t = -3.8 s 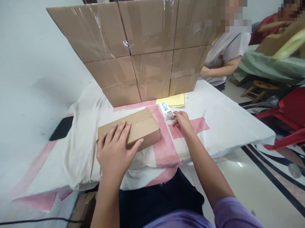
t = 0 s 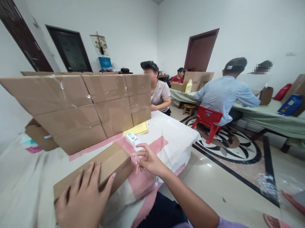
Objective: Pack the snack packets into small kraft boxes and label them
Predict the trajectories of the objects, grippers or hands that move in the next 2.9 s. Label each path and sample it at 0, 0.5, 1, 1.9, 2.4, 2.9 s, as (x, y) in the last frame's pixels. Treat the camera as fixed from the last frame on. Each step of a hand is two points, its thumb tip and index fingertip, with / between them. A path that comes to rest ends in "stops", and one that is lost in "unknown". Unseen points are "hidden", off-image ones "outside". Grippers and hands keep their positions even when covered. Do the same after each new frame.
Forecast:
small kraft box with purple snack packet: (98, 174) (96, 180) (99, 174) (105, 171) stops
piece of clear tape: (135, 159) (119, 172) (94, 193) (101, 156) (107, 157) (106, 156)
left hand: (111, 178)/(99, 160) (117, 199)/(117, 186) (87, 197)/(89, 196) (103, 157)/(102, 161) (109, 156)/(107, 159) (108, 156)/(102, 149)
right hand: (136, 164)/(136, 149) (124, 208)/(109, 180) (126, 152)/(122, 140) (119, 151)/(111, 155) (119, 151)/(114, 155) (120, 152)/(115, 155)

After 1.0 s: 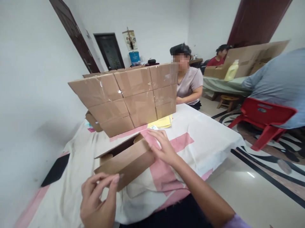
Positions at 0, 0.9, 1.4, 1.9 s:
small kraft box with purple snack packet: (125, 161) (130, 159) stops
piece of clear tape: (121, 176) (127, 145) (133, 147) (132, 145)
left hand: (116, 178)/(117, 177) (129, 147)/(129, 149) (134, 146)/(133, 148) (134, 146)/(130, 138)
right hand: (148, 146)/(144, 134) (142, 143)/(136, 145) (142, 143)/(138, 147) (143, 144)/(139, 147)

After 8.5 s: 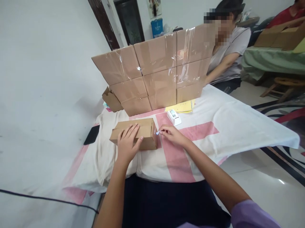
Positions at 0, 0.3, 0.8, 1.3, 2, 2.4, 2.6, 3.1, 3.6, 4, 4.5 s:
small kraft box with purple snack packet: (135, 134) (135, 132) (137, 132) (138, 132) (140, 133) (139, 133) (140, 131) (142, 130) (219, 110) (222, 102) (219, 99)
small white label sticker: (158, 133) (156, 133) (156, 134) (156, 133) (156, 135) (156, 137) (158, 137) (158, 141) hidden hidden hidden
left hand: (141, 136)/(141, 124) (141, 138)/(141, 125) (141, 137)/(140, 126) (141, 138)/(140, 127) (142, 138)/(142, 128) (153, 142)/(144, 127) (158, 140)/(144, 129) (159, 143)/(147, 129) (225, 137)/(227, 116) (226, 118)/(229, 103) (223, 118)/(225, 101)
right hand: (159, 132)/(159, 135) (156, 134)/(156, 136) (156, 134)/(155, 135) (155, 134)/(155, 135) (155, 136)/(153, 123) (156, 139)/(158, 130) (156, 140)/(158, 130) (159, 146)/(163, 134) (229, 136)/(243, 133) (230, 117)/(238, 116) (240, 105)/(238, 97)

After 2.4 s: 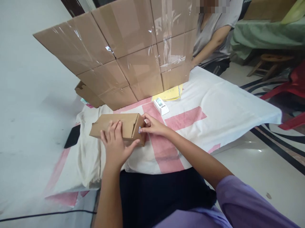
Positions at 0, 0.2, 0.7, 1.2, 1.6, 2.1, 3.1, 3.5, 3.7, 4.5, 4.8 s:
small kraft box with purple snack packet: (119, 129) (119, 127) (119, 126) (204, 91) (209, 83) (205, 80) (203, 83) (198, 85) (199, 85) (206, 86) (208, 88)
left hand: (137, 136)/(123, 121) (142, 133)/(123, 124) (143, 137)/(122, 124) (211, 122)/(213, 98) (213, 101)/(216, 83) (210, 101)/(212, 82) (212, 100)/(211, 85) (210, 100)/(209, 89) (211, 100)/(210, 88) (215, 84)/(212, 65) (212, 84)/(210, 70)
right hand: (139, 133)/(142, 122) (139, 134)/(142, 123) (142, 140)/(148, 126) (215, 121)/(230, 115) (218, 99)/(225, 98) (228, 84)/(226, 74) (230, 87)/(224, 84) (228, 87)/(221, 84) stops

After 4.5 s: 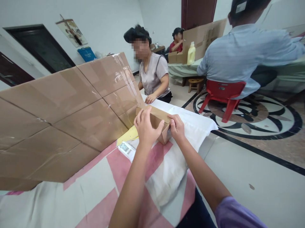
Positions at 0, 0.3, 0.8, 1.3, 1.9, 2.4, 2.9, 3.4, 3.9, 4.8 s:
small kraft box with purple snack packet: (156, 124) (157, 124) (155, 125) (154, 127) (152, 128) (151, 128) (152, 127) stops
left hand: (161, 121)/(152, 109) (159, 123)/(153, 112) (145, 129)/(151, 125) (145, 133)/(145, 134) (145, 135)/(143, 136) (143, 137)/(142, 139) (142, 140)/(143, 138) (141, 138)/(144, 136) stops

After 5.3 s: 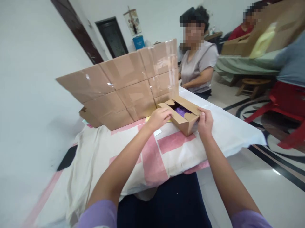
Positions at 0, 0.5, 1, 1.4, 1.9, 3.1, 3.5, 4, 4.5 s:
small kraft box with purple snack packet: (182, 115) (181, 112) (182, 110) (182, 110) (182, 110) (184, 113) (190, 112) (192, 112) (189, 113)
piece of clear tape: hidden hidden hidden hidden (157, 129) (192, 131) (207, 121) (211, 109) (192, 101)
left hand: (171, 115)/(172, 117) (155, 121)/(158, 122) (148, 124)/(148, 119) (158, 134)/(153, 118) (157, 133)/(152, 117) (180, 126)/(178, 112) (193, 109)/(195, 103) (195, 107)/(197, 99) (190, 109)/(194, 104)
right hand: (204, 113)/(198, 109) (202, 115)/(200, 107) (154, 123)/(155, 126) (152, 125)/(156, 123) (156, 129)/(160, 130) (189, 134)/(195, 134) (203, 126)/(208, 124) (214, 122)/(208, 114) (197, 107)/(193, 103)

